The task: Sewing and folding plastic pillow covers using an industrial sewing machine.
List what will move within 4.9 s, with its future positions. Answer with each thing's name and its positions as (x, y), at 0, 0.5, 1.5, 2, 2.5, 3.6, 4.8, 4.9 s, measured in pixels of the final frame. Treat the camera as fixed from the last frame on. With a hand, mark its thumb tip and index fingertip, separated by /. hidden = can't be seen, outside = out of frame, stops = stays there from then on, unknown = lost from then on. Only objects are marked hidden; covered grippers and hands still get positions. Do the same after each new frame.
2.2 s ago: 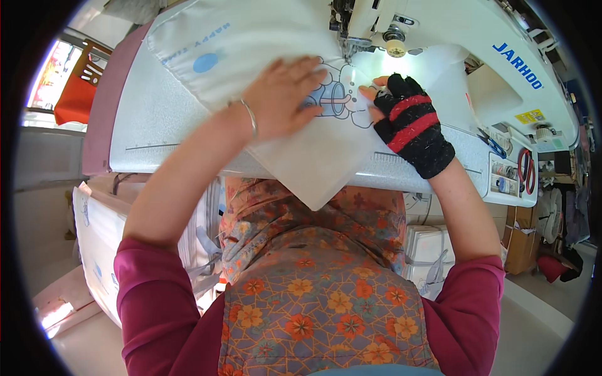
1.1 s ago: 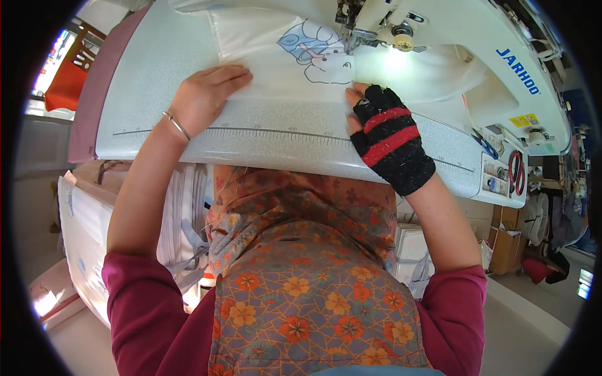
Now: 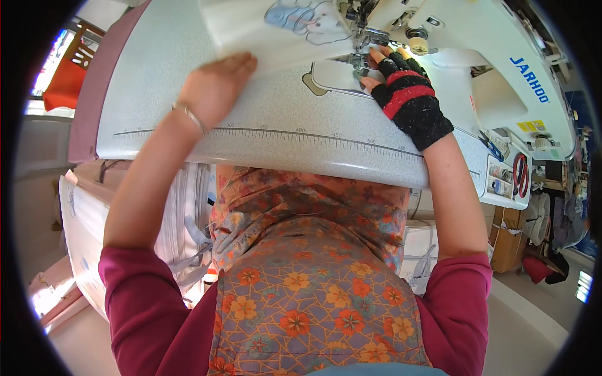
small translucent plastic cover with puppy print: (259, 19) (242, 50) (228, 47) (238, 15) (224, 13) hidden hidden hidden
large translucent plastic pillow cover with puppy print: (85, 243) (85, 243) (85, 243) (85, 243) (85, 243) (107, 313) (106, 296) (106, 295)
left hand: (236, 78)/(254, 61) (343, 77)/(349, 64) (322, 86)/(336, 65) (325, 45)/(335, 28) (324, 44)/(320, 33) (136, 255)/(127, 246) (126, 227)/(122, 225) (124, 227)/(122, 226)
right hand: (367, 78)/(373, 50) (355, 125)/(337, 105) (348, 129)/(341, 112) (355, 91)/(352, 70) (366, 91)/(355, 78) (378, 75)/(367, 70) (384, 70)/(375, 65) (384, 70)/(375, 65)

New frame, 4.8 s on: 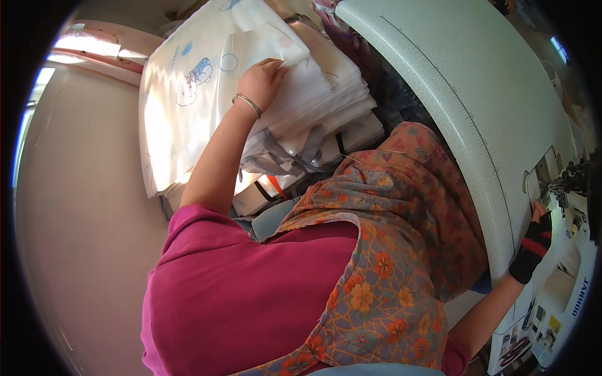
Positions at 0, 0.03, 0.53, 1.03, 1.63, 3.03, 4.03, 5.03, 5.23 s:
large translucent plastic pillow cover with puppy print: (209, 86) (208, 86) (209, 84) (209, 82) (207, 79) (447, 78) (439, 73) (441, 75) (461, 79)
left hand: (286, 71)/(281, 66) (284, 70)/(279, 66) (280, 65)/(279, 68) (280, 75)/(285, 66) (274, 62)/(271, 60) (536, 102)/(535, 98) (543, 102)/(539, 93) (529, 111)/(529, 103) (530, 117)/(537, 107)

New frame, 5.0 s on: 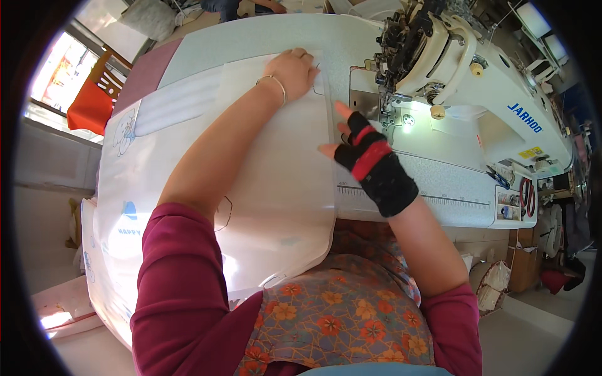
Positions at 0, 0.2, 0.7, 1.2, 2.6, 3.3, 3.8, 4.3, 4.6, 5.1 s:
large translucent plastic pillow cover with puppy print: (214, 169) (213, 174) (229, 211) (243, 208) (257, 182) (265, 150) (280, 148) (276, 144) (273, 117) (272, 93)
left hand: (309, 70)/(305, 62) (313, 75)/(311, 57) (365, 142)/(366, 117) (377, 133)/(378, 110) (377, 156)/(376, 126) (373, 164)/(375, 135) (339, 235)/(355, 201) (286, 213)/(307, 186) (189, 191)/(205, 163) (191, 152)/(212, 131)
right hand: (323, 148)/(336, 106) (319, 101)/(318, 97) (345, 276)/(336, 255) (355, 274)/(346, 248) (344, 250)/(338, 235) (358, 228)/(351, 220) (383, 221)/(375, 214) (396, 213)/(376, 198) (390, 199)/(375, 178) (367, 163)/(375, 132)

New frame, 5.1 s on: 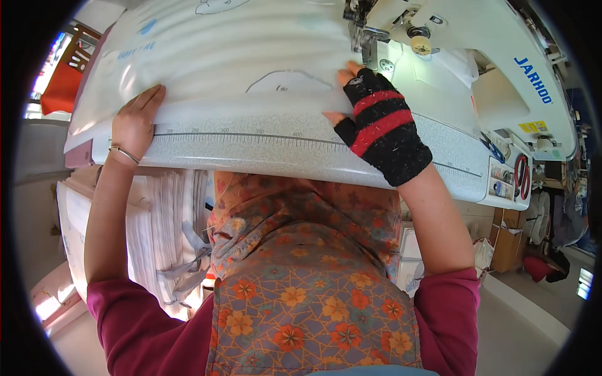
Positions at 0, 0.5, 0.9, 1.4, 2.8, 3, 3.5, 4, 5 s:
large translucent plastic pillow cover with puppy print: (221, 38) (193, 70) (188, 138) (199, 178) (210, 189) (211, 174) (206, 151) (217, 116) (223, 91)
left hand: (142, 113)/(163, 88) (173, 181)/(180, 154) (251, 247)/(262, 228) (298, 237)/(295, 229) (347, 85)/(350, 65) (345, 88)/(348, 64) (352, 102)/(351, 67) (348, 114)/(349, 80) (349, 94)/(353, 65)
right hand: (334, 113)/(344, 76) (338, 108)/(348, 72) (346, 106)/(353, 76) (358, 177)/(364, 165) (319, 216)/(317, 189) (332, 207)/(338, 181) (324, 216)/(326, 191) (317, 202)/(317, 180) (321, 206)/(325, 178)

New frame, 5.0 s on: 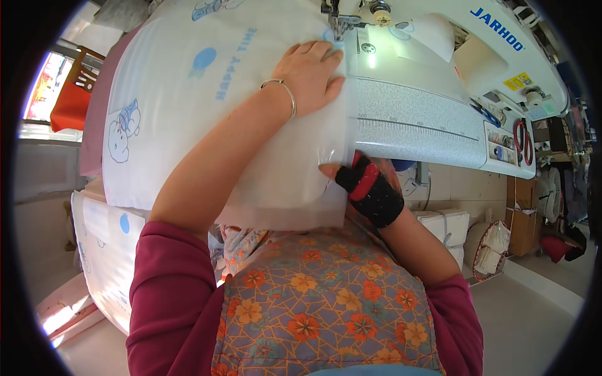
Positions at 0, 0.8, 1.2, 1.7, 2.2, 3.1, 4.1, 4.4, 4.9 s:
large translucent plastic pillow cover with puppy print: (226, 85) (227, 98) (227, 75) (228, 37) (212, 41) (184, 108) (171, 134) stops
left hand: (337, 77)/(337, 53) (288, 185)/(304, 161) (166, 172)/(168, 145) (153, 125)/(169, 100) (163, 128)/(177, 107) (245, 213)/(257, 191) (288, 216)/(296, 198) stops
right hand: (320, 176)/(324, 154) (364, 138)/(346, 120) (348, 146)/(335, 137) (328, 127)/(332, 84) (328, 98)/(331, 60) (330, 94)/(333, 61) (339, 85)/(340, 59) (339, 86)/(340, 60) unknown

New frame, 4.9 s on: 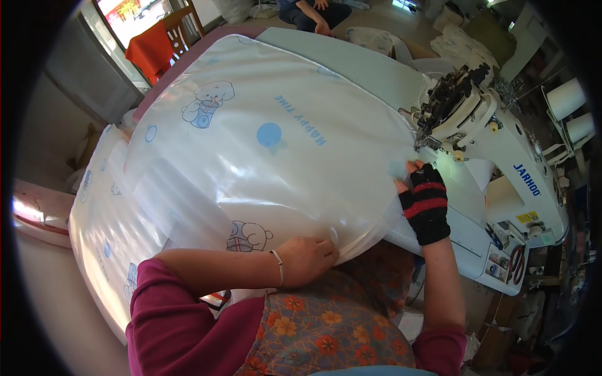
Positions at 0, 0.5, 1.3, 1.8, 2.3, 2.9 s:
large translucent plastic pillow cover with puppy print: (257, 149) (258, 148) (279, 158) (284, 159) (280, 149) (269, 150)
left hand: (321, 265)/(333, 256) (322, 266)/(333, 256) (319, 266)/(333, 256) (342, 256)/(354, 250) (369, 251)/(378, 236) (312, 118)/(304, 95)

